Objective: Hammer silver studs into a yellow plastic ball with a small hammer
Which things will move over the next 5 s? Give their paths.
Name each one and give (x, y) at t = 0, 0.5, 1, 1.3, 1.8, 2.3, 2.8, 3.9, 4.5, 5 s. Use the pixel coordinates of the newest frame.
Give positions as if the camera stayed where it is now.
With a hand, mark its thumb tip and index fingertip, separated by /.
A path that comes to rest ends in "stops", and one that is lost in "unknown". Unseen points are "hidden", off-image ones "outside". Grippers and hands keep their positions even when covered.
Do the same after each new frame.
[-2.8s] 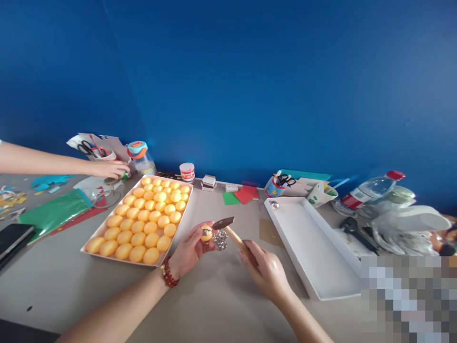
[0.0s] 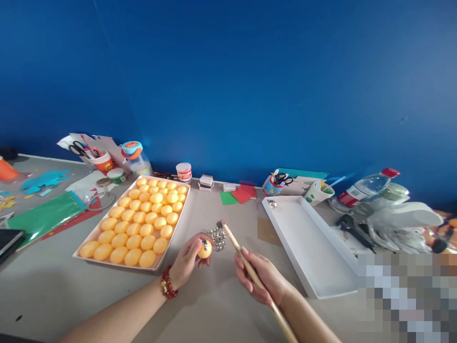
small wooden-handled hammer: (247, 264) (245, 262) (242, 263) (239, 266) stops
yellow plastic ball with silver studs: (204, 249) (221, 253) (224, 259) (224, 259) (225, 259) (220, 261) (224, 259) (224, 258) (226, 260) (227, 270)
left hand: (200, 237)/(211, 245) (218, 259)/(225, 242) (223, 269)/(226, 250) (223, 268)/(227, 250) (222, 266)/(229, 250) (222, 272)/(224, 252) (221, 267)/(228, 248) (225, 273)/(228, 249) (222, 270)/(230, 250) (220, 273)/(230, 262)
right hand: (241, 245)/(239, 265) (236, 259)/(234, 259) (230, 262)/(230, 261) (230, 260)/(227, 263) (232, 258)/(225, 263) (229, 257)/(222, 260) (232, 254)/(225, 257) (229, 260)/(226, 257) (229, 263)/(225, 257) (232, 272)/(223, 261)

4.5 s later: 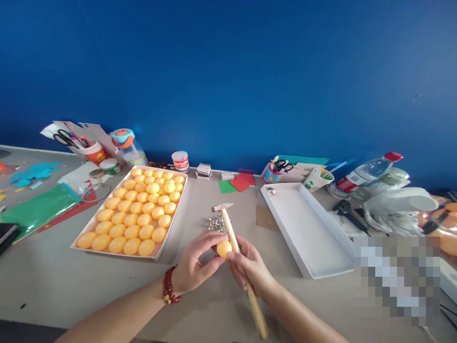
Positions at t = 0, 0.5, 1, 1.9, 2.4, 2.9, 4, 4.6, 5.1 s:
small wooden-handled hammer: (237, 254) (238, 257) (237, 259) (237, 257) (236, 254) (236, 253) (234, 245) (236, 235) (235, 238)
yellow plastic ball with silver studs: (224, 249) (226, 258) (225, 258) (224, 248) (222, 244) (222, 245) (220, 234) (223, 223) (222, 226)
left hand: (221, 257)/(229, 239) (219, 261)/(229, 251) (215, 248)/(225, 250) (217, 253)/(227, 241) (223, 249)/(224, 236) (222, 251)/(224, 237) (216, 233)/(221, 224) (220, 226)/(223, 215) (216, 225)/(221, 217)
right hand: (227, 251)/(224, 245) (230, 260)/(222, 249) (232, 254)/(222, 254) (230, 243)/(225, 255) (226, 245)/(222, 245) (227, 245)/(224, 244) (224, 233)/(224, 235) (226, 225)/(227, 226) (225, 227)/(226, 228)

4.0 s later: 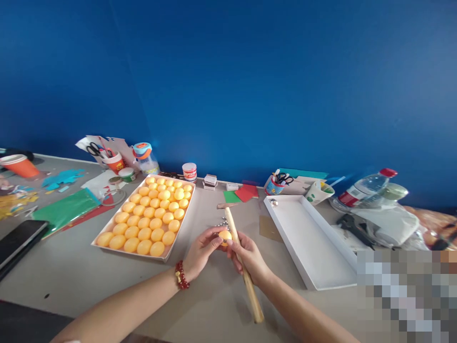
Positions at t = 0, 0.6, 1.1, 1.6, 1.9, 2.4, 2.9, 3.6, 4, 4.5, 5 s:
yellow plastic ball with silver studs: (225, 238) (228, 229) (227, 232) (228, 233) (228, 235) (230, 235) (231, 238) (228, 235) stops
right hand: (229, 237)/(229, 241) (231, 230)/(231, 233) (230, 232)/(231, 234) (232, 232)/(229, 237) (234, 235)/(227, 240) (236, 232)/(229, 247) (238, 234)/(230, 249) (234, 234)/(229, 247) (232, 234)/(230, 243) stops

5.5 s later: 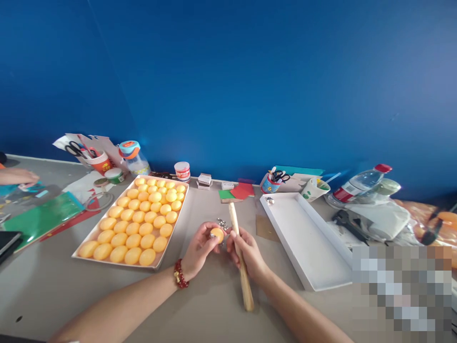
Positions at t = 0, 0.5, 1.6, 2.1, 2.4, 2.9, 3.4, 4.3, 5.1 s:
small wooden-handled hammer: (239, 244) (243, 234) (236, 229) (236, 227) (235, 228) (236, 225) (242, 229) (242, 238) (242, 240)

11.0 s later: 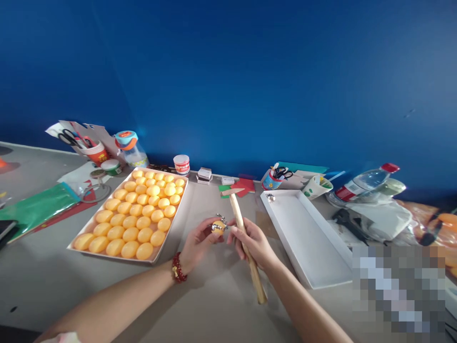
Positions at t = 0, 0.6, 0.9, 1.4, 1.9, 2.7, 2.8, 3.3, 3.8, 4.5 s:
yellow plastic ball with silver studs: (218, 229) (210, 221) (209, 221) (210, 221) (210, 222) stops
left hand: (218, 233)/(220, 220) (209, 221)/(212, 212) (208, 220)/(212, 212) (208, 221)/(212, 212) (209, 221)/(211, 213) (212, 224)/(213, 213) (212, 223)/(213, 212) (210, 222)/(213, 213) (214, 226)/(213, 213) (214, 225)/(213, 216)
right hand: (232, 225)/(230, 225) (246, 240)/(246, 240) (244, 242)/(243, 243) stops

